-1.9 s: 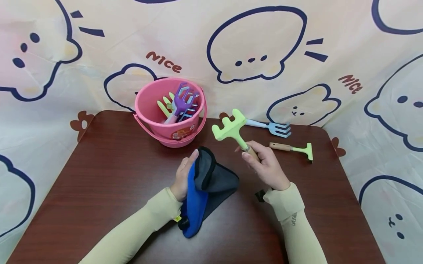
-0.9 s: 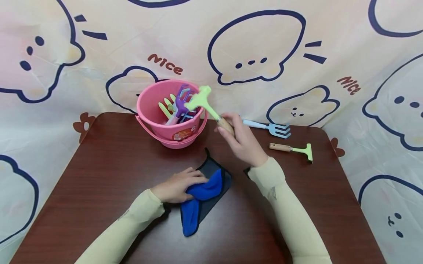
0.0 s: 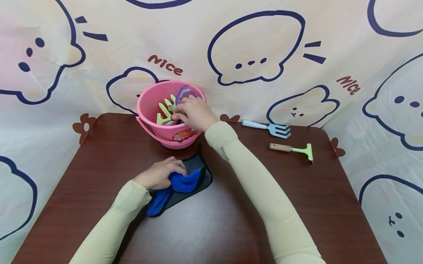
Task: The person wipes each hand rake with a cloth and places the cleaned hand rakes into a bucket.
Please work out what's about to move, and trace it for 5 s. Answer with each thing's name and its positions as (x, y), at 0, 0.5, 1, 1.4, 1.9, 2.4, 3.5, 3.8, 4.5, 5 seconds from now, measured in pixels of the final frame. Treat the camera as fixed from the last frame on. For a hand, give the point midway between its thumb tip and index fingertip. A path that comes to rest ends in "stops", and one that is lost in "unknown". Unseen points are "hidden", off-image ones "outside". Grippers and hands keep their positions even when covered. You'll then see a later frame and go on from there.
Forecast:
green hand rake with wooden handle: (293, 150) (293, 150) (293, 150) (294, 149) (299, 145) (297, 122) (215, 144) (211, 150) (207, 155) (213, 157)
blue and grey cloth: (181, 186) (182, 185) (181, 185) (182, 186) (182, 185) (183, 183) (202, 165) (201, 165) (191, 170) (192, 172)
left hand: (175, 180) (176, 180) (177, 179) (178, 180) (177, 179) (185, 174) (191, 136) (192, 138) (181, 132) (179, 136)
right hand: (169, 115) (178, 107) (233, 112) (271, 143) (279, 143) (295, 124) (211, 149) (204, 154) (201, 159) (206, 162)

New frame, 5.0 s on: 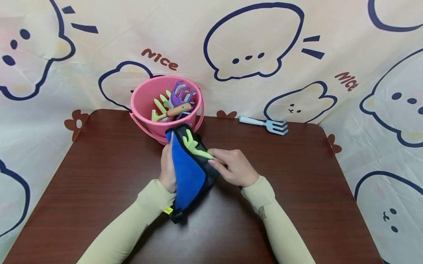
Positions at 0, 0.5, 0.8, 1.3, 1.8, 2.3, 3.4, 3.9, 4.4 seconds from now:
green hand rake with wooden handle: (209, 156) (217, 152) (216, 154) (215, 156) (213, 162) (209, 168) (209, 152) (199, 155) (216, 162)
blue and grey cloth: (188, 170) (190, 168) (195, 169) (193, 170) (184, 168) (186, 177) (197, 176) (191, 177) (201, 184)
left hand: (175, 134) (179, 133) (193, 141) (183, 133) (184, 138) (185, 149) (199, 142) (200, 150) (213, 164)
right hand: (203, 160) (210, 156) (209, 156) (208, 161) (207, 166) (203, 170) (205, 159) (217, 149) (219, 152)

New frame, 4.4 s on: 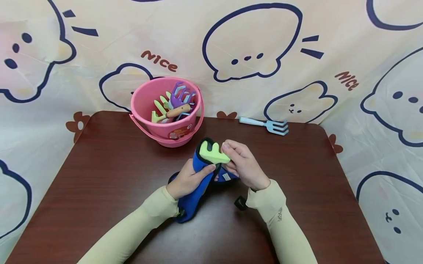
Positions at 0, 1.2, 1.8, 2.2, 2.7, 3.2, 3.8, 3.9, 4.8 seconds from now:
green hand rake with wooden handle: (214, 162) (218, 175) (220, 163) (234, 154) (266, 140) (250, 140) (212, 117) (195, 106) (160, 118)
blue and grey cloth: (200, 185) (203, 196) (208, 192) (207, 192) (204, 189) (199, 187) (192, 191) stops
left hand: (213, 164) (213, 159) (221, 175) (217, 180) (208, 176) (204, 165) (194, 182) stops
right hand: (218, 152) (226, 152) (230, 146) (252, 139) (290, 128) (268, 132) (232, 114) (217, 103) (174, 102)

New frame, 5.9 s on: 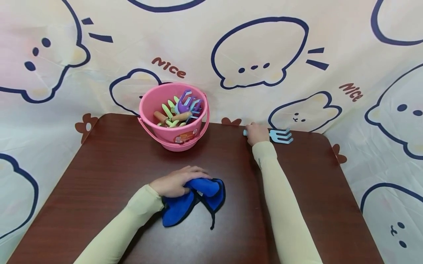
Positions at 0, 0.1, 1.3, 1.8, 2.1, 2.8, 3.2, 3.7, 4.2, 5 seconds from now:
light blue plastic hand rake: (270, 135) (270, 135) (237, 128) (213, 139) (219, 135) (207, 144) (201, 146) (201, 146) (200, 149) (211, 143)
blue and grey cloth: (195, 194) (195, 194) (199, 163) (201, 168) (199, 163) (199, 171) (195, 170) (193, 169) (190, 169) (172, 159)
left hand: (197, 184) (198, 182) (182, 133) (189, 132) (185, 130) (194, 140) (180, 135) (171, 129) (166, 124) (152, 114)
right hand: (244, 133) (244, 132) (251, 133) (220, 151) (221, 149) (207, 159) (205, 161) (205, 162) (204, 163) (211, 159)

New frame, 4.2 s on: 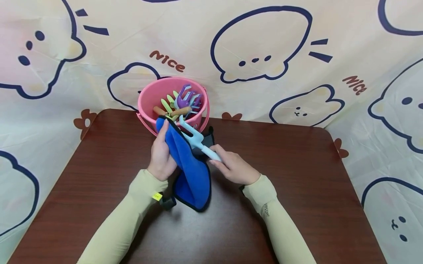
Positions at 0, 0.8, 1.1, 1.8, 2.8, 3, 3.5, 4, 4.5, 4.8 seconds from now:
light blue plastic hand rake: (200, 145) (211, 140) (209, 138) (199, 144) (196, 148) (195, 150) (199, 153) (209, 157) (200, 157) (199, 157)
blue and grey cloth: (190, 165) (171, 155) (195, 158) (193, 169) (187, 167) (181, 167) (167, 161) (175, 169) (180, 170) (182, 168)
left hand: (165, 120) (150, 110) (181, 127) (177, 131) (162, 119) (160, 120) (135, 120) (197, 152) (176, 151) (178, 147)

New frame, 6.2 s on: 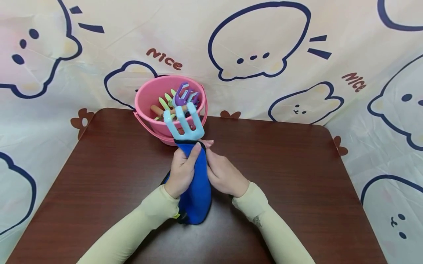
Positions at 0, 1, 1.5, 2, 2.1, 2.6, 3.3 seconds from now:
light blue plastic hand rake: (190, 140) (220, 149) (229, 141) (250, 132) (249, 132) (248, 131) hidden
blue and grey cloth: (196, 182) (198, 190) (198, 191) (192, 188) (191, 188) (190, 187) hidden
left hand: (199, 142) (220, 167) (217, 167) (204, 158) (200, 154) (197, 182) unknown
right hand: (195, 156) (224, 146) (236, 138) (257, 126) stops

